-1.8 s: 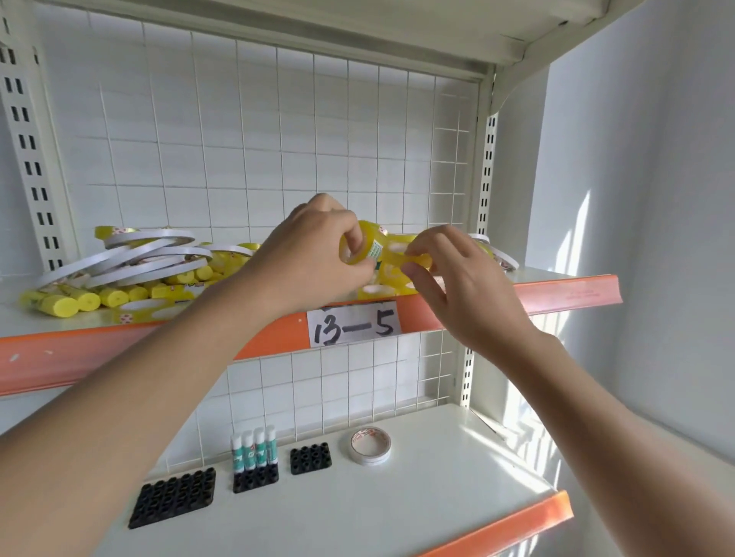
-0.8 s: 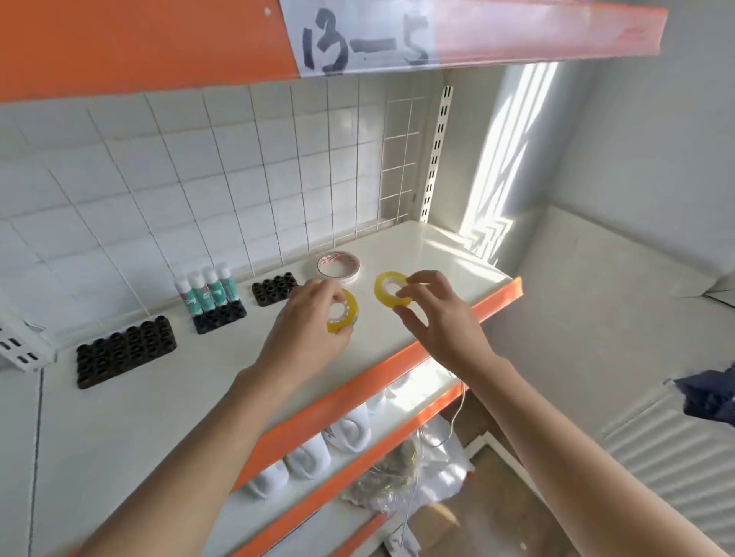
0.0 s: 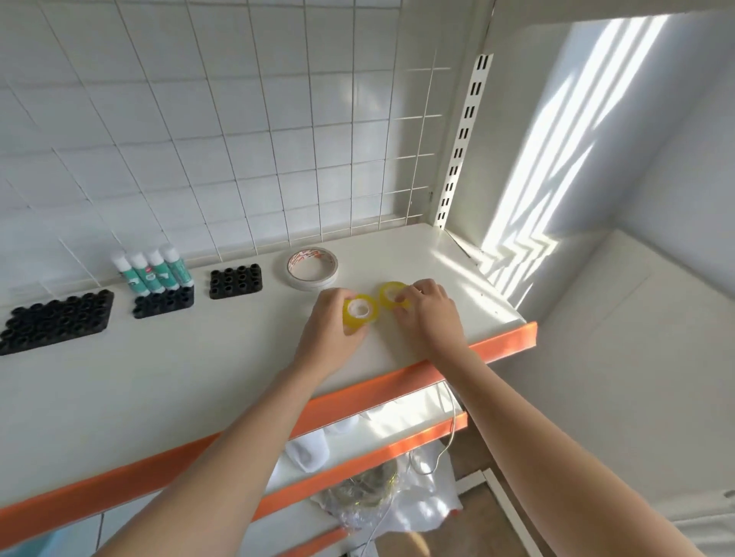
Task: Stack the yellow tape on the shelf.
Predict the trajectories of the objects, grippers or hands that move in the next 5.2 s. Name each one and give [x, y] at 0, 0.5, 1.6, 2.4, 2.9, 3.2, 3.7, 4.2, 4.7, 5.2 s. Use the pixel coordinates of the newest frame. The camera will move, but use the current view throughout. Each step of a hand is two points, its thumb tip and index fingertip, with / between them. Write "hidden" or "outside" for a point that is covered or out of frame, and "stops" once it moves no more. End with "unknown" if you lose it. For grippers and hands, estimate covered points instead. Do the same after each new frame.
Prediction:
yellow tape roll: [359, 310] [360, 310] [407, 260] [412, 250] [406, 253] [361, 249] stops
yellow tape roll: [394, 295] [364, 263] stops
left hand: [365, 324]/[355, 301] [331, 324]/[330, 322] [330, 326]/[329, 321] [331, 325]/[331, 322] [332, 325]/[331, 322] [330, 328]/[331, 322] [331, 326]/[331, 322] [331, 326]/[331, 323] [331, 325]/[330, 322] [330, 326]/[329, 315]
right hand: [397, 306]/[398, 295] [384, 280]/[366, 260] [411, 274]/[413, 266] [416, 277]/[411, 255] [407, 263]/[409, 253] [364, 261]/[366, 251] [355, 273]/[364, 258] [358, 270]/[363, 256] [358, 267]/[366, 254] [368, 300]/[376, 265]

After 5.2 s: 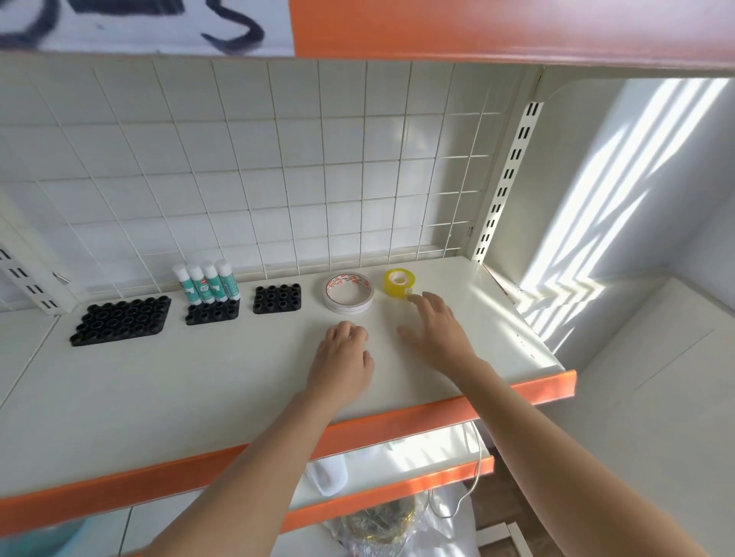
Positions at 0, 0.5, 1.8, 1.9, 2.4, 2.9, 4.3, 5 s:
yellow tape roll: hidden outside outside outside outside outside [346, 343] [381, 339]
yellow tape roll: hidden hidden hidden hidden outside outside [403, 346] [420, 327]
left hand: [361, 351]/[361, 340] [316, 343]/[312, 350] outside outside outside outside [360, 362]/[352, 315] [397, 347]/[382, 325]
right hand: [400, 329]/[411, 295] [349, 347]/[365, 298] outside outside outside outside [398, 361]/[404, 348] [416, 340]/[420, 327]

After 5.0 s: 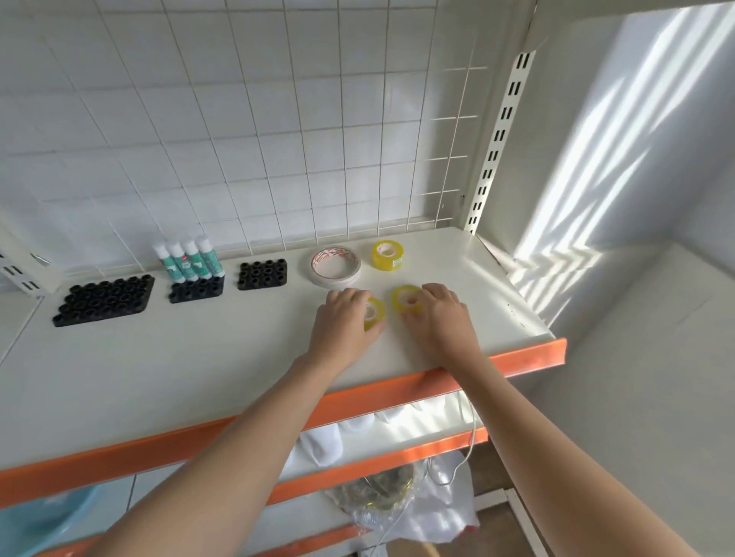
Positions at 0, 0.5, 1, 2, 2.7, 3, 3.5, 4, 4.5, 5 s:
yellow tape roll: [369, 312] [369, 312] [369, 312] [369, 312] [369, 312] [369, 312] [376, 300] [383, 237] stops
yellow tape roll: [408, 299] [407, 299] [406, 272] [385, 246] stops
left hand: [383, 319]/[369, 298] [346, 330]/[339, 326] stops
right hand: [404, 312]/[408, 299] [406, 310]/[409, 298] [406, 287]/[410, 278] [387, 257]/[390, 248] [385, 260]/[389, 249] [389, 269]/[391, 258] [380, 313]/[385, 300] [380, 248]/[387, 241] [382, 256]/[390, 246] [383, 255]/[389, 246]

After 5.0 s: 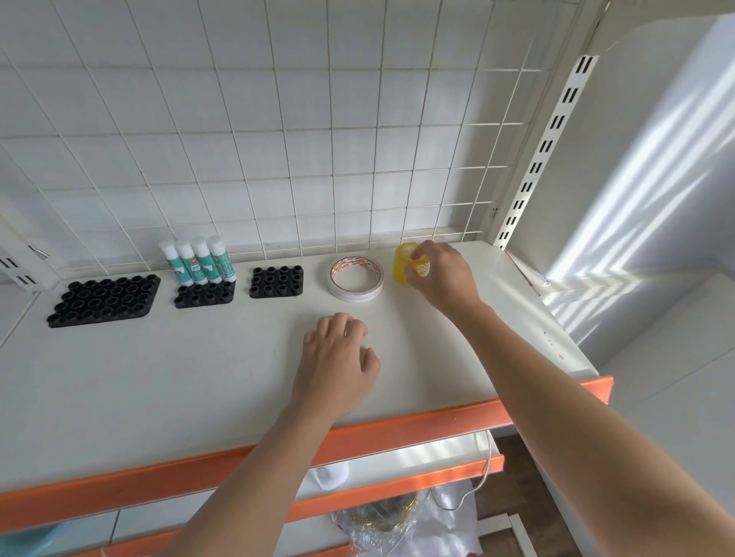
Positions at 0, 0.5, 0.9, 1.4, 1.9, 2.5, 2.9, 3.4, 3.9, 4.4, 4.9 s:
yellow tape roll: hidden hidden hidden outside outside outside outside hidden hidden [270, 346] [372, 341]
yellow tape roll: hidden hidden hidden outside outside outside outside hidden hidden [392, 333] [431, 333]
left hand: [364, 351]/[360, 343] [363, 353]/[359, 343] [364, 351]/[360, 340] [261, 369]/[263, 360] unknown
right hand: [409, 269]/[416, 259] [409, 268]/[416, 258] [413, 278]/[423, 254] [334, 346]/[352, 286] unknown

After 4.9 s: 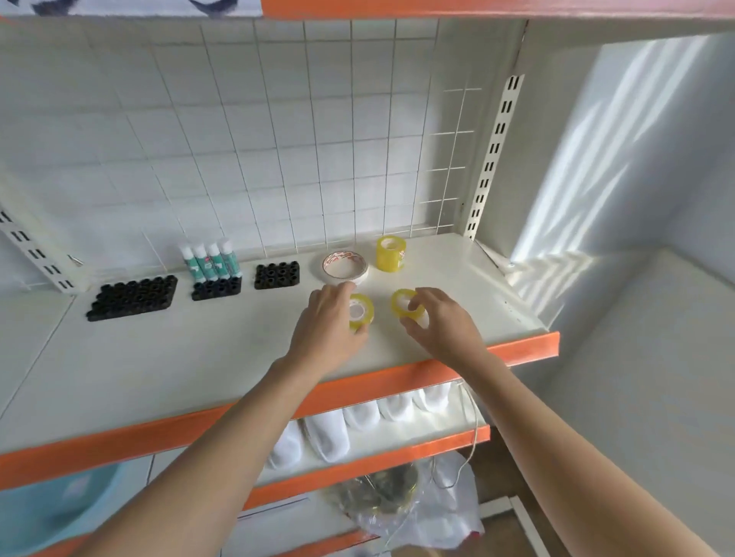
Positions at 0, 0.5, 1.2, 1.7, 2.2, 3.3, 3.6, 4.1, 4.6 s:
yellow tape roll: [357, 311] [379, 307] [378, 307] [378, 307] [378, 307] [381, 300] [396, 233] stops
yellow tape roll: [407, 303] [417, 298] [407, 247] [390, 238] stops
left hand: [362, 322]/[351, 286] [387, 315]/[375, 289] [355, 322]/[350, 316] stops
right hand: [404, 318]/[413, 306] [414, 309]/[422, 301] [400, 259]/[407, 253] [387, 250]/[393, 241] [386, 252]/[394, 244] [379, 315]/[388, 304] [391, 247]/[401, 240] [385, 247]/[395, 242] [384, 248]/[394, 239]

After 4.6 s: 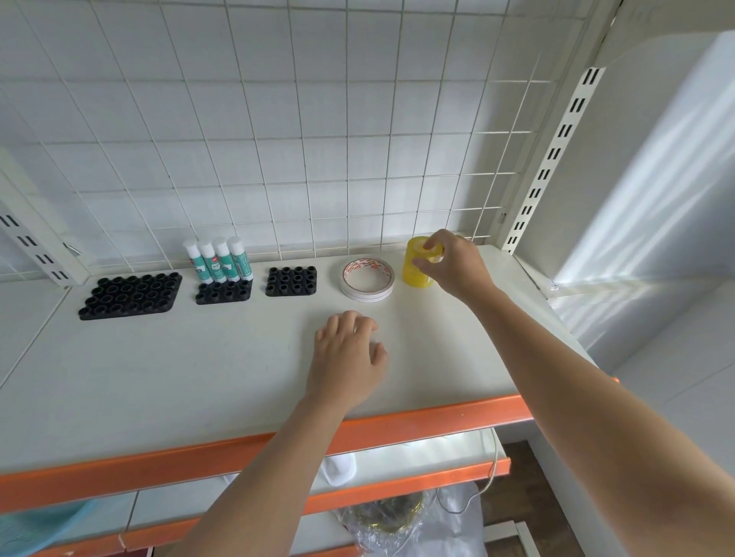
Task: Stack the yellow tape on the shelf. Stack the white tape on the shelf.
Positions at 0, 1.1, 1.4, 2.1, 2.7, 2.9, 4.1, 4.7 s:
white tape roll: hidden hidden outside outside outside outside hidden [273, 326]
white tape roll: hidden hidden outside outside outside outside hidden [376, 316]
left hand: [375, 347]/[371, 336] [344, 335]/[345, 346] [195, 325]/[207, 338] unknown
right hand: [415, 261]/[426, 251] [391, 325]/[403, 278] [308, 334]/[324, 269] unknown

